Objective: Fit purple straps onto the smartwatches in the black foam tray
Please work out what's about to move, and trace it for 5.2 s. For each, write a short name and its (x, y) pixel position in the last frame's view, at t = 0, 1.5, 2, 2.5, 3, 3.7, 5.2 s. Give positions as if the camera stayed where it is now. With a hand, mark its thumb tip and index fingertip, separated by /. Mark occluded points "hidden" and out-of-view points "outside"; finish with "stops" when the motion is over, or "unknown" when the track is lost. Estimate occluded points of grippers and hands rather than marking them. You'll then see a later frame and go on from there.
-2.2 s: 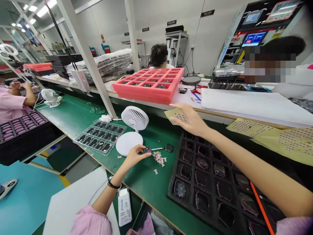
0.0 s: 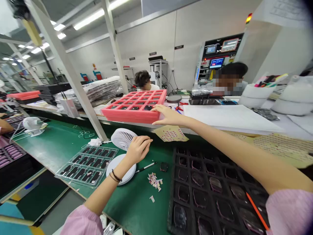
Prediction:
purple-edged smartwatch body: (164, 167) (164, 167) (164, 167) (164, 167) (164, 167) (164, 165) (232, 214)
left hand: (149, 144)/(153, 140) (274, 161)/(267, 151) (269, 157)/(265, 156) (267, 156)/(267, 159) (268, 158)/(266, 156) (163, 171)/(169, 162) (229, 229)/(224, 188)
right hand: (153, 122)/(151, 113) (288, 162)/(275, 154) (291, 161)/(276, 153) (285, 157)/(273, 155) (293, 156)/(281, 155) (245, 166)/(238, 164) (245, 214)/(246, 205)

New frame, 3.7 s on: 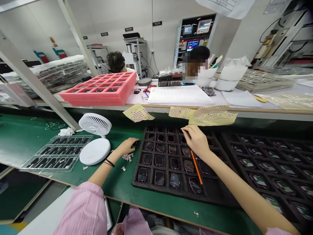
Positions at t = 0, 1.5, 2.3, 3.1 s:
purple-edged smartwatch body: (135, 144) (160, 160) (148, 157) (98, 104)
pink foam tray: (101, 87) (101, 87) (101, 87) (90, 83)
left hand: (134, 148)/(140, 141) (159, 170)/(162, 147) (145, 167)/(148, 146) (101, 109)/(100, 99)
right hand: (183, 131)/(181, 131) (170, 159)/(164, 151) (157, 148)/(148, 135) (107, 82)/(106, 75)

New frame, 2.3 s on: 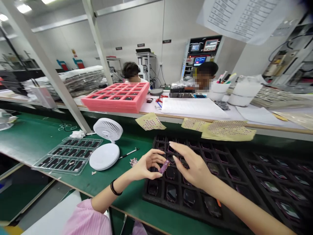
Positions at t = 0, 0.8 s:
purple-edged smartwatch body: (164, 166) (114, 109)
pink foam tray: (117, 95) (111, 91)
left hand: (163, 177)/(164, 155) (118, 114)/(118, 106)
right hand: (176, 158)/(169, 144) (127, 90)/(127, 84)

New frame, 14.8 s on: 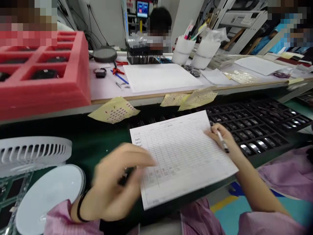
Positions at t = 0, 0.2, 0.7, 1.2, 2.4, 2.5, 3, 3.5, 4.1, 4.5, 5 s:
black and clear pen: (222, 140) (214, 149) (186, 148) (186, 150) (185, 151) (185, 151) (185, 150) (186, 149) (185, 150) (185, 150) (179, 139)
printed paper form: (182, 157) (170, 161) (169, 159) stops
left hand: (146, 167)/(151, 164) (186, 193)/(182, 179) (181, 176)/(173, 157) (175, 177)/(168, 159) (177, 175)/(172, 159) stops
right hand: (204, 131)/(217, 134) (202, 141)/(214, 144) (179, 139)/(177, 147) (174, 142)/(175, 149) (173, 143)/(173, 150) (173, 144)/(173, 150) (172, 143)/(175, 151) (172, 143)/(173, 152) (172, 143)/(173, 152) (173, 143)/(174, 152) (168, 134)/(170, 141)

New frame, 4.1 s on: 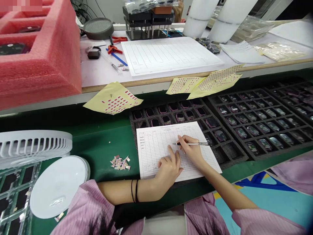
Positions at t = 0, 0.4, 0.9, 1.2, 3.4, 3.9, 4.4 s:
black and clear pen: (192, 144) (192, 144) (187, 131) (186, 131) outside (230, 13) (177, 48)
printed paper form: (176, 151) (176, 151) (174, 152) (173, 151) (230, 37) (166, 51) (166, 51)
right hand: (177, 136)/(178, 146) (178, 136)/(179, 145) (174, 125)/(176, 134) (174, 125)/(175, 133) (310, 22)/outside (206, 21)/(216, 19) (224, 66)/(214, 55)

